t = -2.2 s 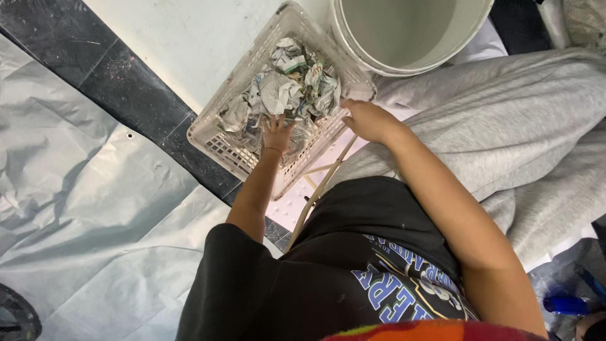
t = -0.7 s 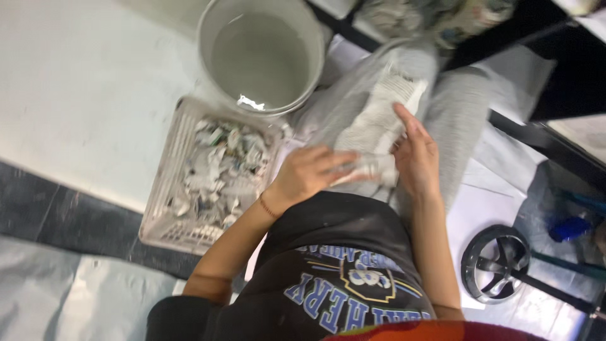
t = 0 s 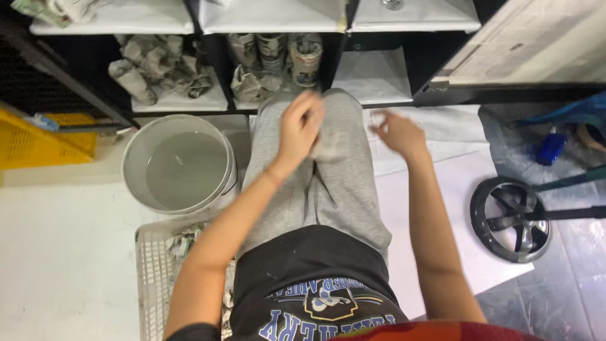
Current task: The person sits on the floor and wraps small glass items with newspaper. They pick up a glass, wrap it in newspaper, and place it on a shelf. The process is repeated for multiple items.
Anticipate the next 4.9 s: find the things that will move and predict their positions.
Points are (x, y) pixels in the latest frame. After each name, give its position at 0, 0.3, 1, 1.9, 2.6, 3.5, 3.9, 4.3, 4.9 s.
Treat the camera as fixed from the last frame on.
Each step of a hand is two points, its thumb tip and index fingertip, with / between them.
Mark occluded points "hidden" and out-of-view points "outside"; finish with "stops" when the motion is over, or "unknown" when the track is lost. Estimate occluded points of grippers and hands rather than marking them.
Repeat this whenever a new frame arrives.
newspaper strip with colored print: (328, 140) (386, 56) (377, 51) (315, 121) (322, 163) (362, 202) (362, 196) (357, 199) (339, 188)
small clear footed glass: (392, 4) hidden hidden (394, 156) (392, 199) (402, 200) (402, 191) (392, 190) (370, 183)
left hand: (321, 111)/(316, 115) (397, 32)/(394, 45) (386, 26)/(390, 38) (375, 182)/(379, 131) (350, 206)/(376, 174) (347, 211)/(366, 179) (345, 208)/(363, 176) (342, 206)/(356, 172) (352, 196)/(345, 139)
right hand: (375, 118)/(380, 105) (419, 22)/(431, 23) unknown

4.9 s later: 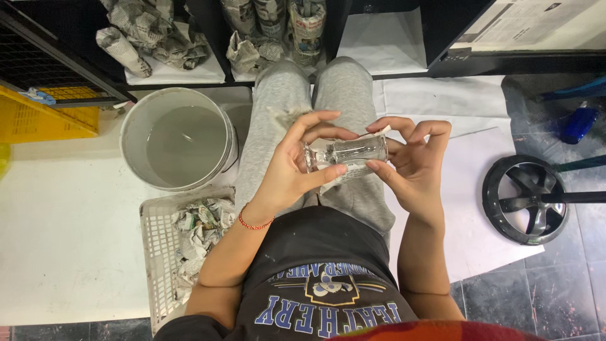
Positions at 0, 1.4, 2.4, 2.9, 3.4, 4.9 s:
newspaper strip with colored print: (327, 161) (297, 151) (320, 128) (331, 118) stops
small clear footed glass: (347, 152) (252, 100) (132, 198) (142, 212) (134, 216) (306, 230)
left hand: (345, 171)/(336, 112) (282, 116)/(291, 107) (147, 200)/(135, 189) (144, 215)/(144, 206) (133, 221)/(134, 205) (298, 249)/(325, 206)
right hand: (370, 162)/(397, 137) (263, 90)/(263, 88) (131, 184)/(127, 174) (204, 162)/(199, 162) (187, 175)/(188, 172) (332, 237)/(339, 224)

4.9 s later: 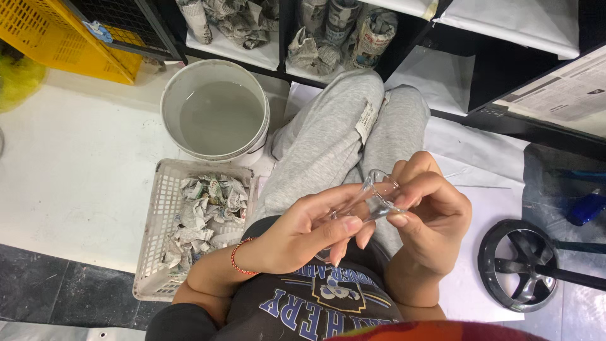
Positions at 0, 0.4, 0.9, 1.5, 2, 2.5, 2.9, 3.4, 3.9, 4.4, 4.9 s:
small clear footed glass: (362, 206) (364, 205) (363, 205) (367, 208) (369, 205) (372, 203) (373, 203) (373, 199) (370, 197) (370, 198) (366, 195)
left hand: (353, 220)/(382, 189) (355, 223)/(384, 190) (356, 222)/(385, 188) (361, 224)/(391, 191) (365, 220)/(391, 184) (369, 218)/(392, 185) (371, 217)/(392, 186) (370, 214)/(390, 185) (368, 212)/(389, 183) stops
right hand: (391, 218)/(397, 208) (396, 221)/(401, 210) (398, 220)/(403, 212) (398, 228)/(404, 216) (406, 226)/(409, 208) (409, 227)/(411, 208) (409, 226)/(414, 210) (404, 221)/(412, 206) (401, 218)/(406, 203) (401, 218)/(408, 205) (396, 214)/(400, 198)

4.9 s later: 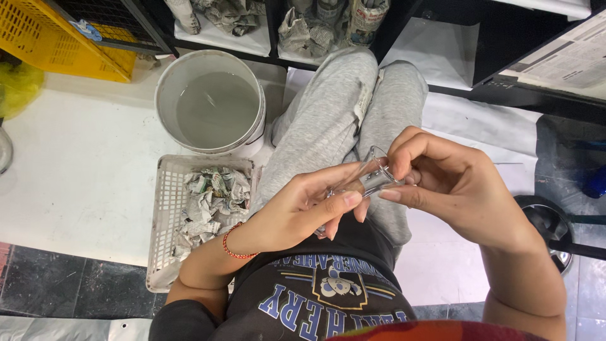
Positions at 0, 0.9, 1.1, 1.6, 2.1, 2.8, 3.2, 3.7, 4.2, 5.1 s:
small clear footed glass: (357, 181) (358, 183) (358, 184) (356, 182) (354, 179) (353, 177) (346, 173) (346, 171) (352, 178) (351, 166)
left hand: (353, 198)/(378, 165) (354, 201)/(378, 167) (354, 201)/(378, 167) (353, 199)/(377, 166) (352, 196)/(376, 164) (352, 193)/(375, 158) (349, 192)/(365, 148) (347, 188)/(366, 150) (349, 187)/(373, 160) (354, 177)/(357, 161)
right hand: (390, 198)/(393, 181) (391, 204)/(393, 185) (390, 203)/(394, 185) (390, 203)/(392, 184) (387, 197)/(390, 179) (386, 195)/(384, 176) (386, 183)/(388, 163) (383, 179)/(388, 159) (380, 174)/(390, 170) (377, 150)/(399, 134)

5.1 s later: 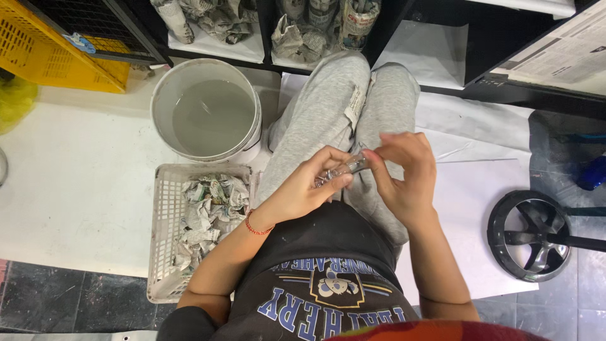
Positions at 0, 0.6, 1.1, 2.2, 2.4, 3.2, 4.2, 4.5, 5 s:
newspaper strip with colored print: (354, 105) (359, 106) (403, 127) (367, 131) (362, 131) (348, 167) (348, 171) (349, 168) (343, 164)
small clear footed glass: (345, 169) (324, 150) (355, 151) (364, 147) (369, 146) hidden (395, 165) (394, 171) (388, 171)
left hand: (349, 179)/(352, 164) (325, 145)/(328, 141) (354, 152)/(362, 140) (362, 152)/(361, 117) (363, 161)/(357, 119) (361, 153)/(376, 142) (351, 160)/(378, 141) (349, 150)/(378, 135) (349, 167)/(369, 144)
right hand: (370, 152)/(390, 136) (356, 115)/(366, 108) (422, 144)/(427, 136) (373, 156)/(383, 124) (373, 158)/(381, 124) (387, 183)/(395, 133) (395, 171)/(408, 153) (389, 175)/(409, 159) (380, 182)/(396, 160)

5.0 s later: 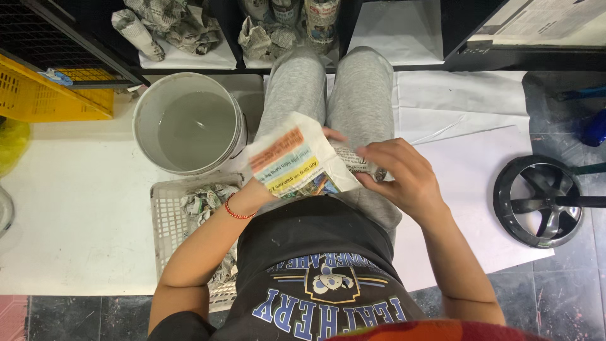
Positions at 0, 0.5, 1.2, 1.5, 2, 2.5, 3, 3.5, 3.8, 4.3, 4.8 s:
newspaper strip with colored print: (312, 163) (325, 159) (331, 178) (334, 176) (342, 176) (332, 177) (336, 173) (352, 163) (340, 154) (342, 198) (349, 189)
left hand: (319, 165)/(338, 140) (315, 175)/(331, 146) (334, 195)/(341, 121) (336, 201)/(339, 122) (341, 191)/(343, 159) (332, 196)/(340, 147) (336, 194)/(345, 152) (320, 149)/(335, 143) (342, 188)/(350, 138) (366, 204)/(363, 199) (362, 163)/(365, 172)
right hand: (356, 175)/(365, 152) (382, 174)/(365, 176) (361, 210)/(368, 166) (361, 198)/(367, 165) (371, 205)/(379, 155) (366, 190)/(366, 175) (391, 183)/(366, 177) (368, 181)/(375, 164) (369, 167)/(369, 167) (365, 167)/(357, 171) (378, 145)/(352, 147)

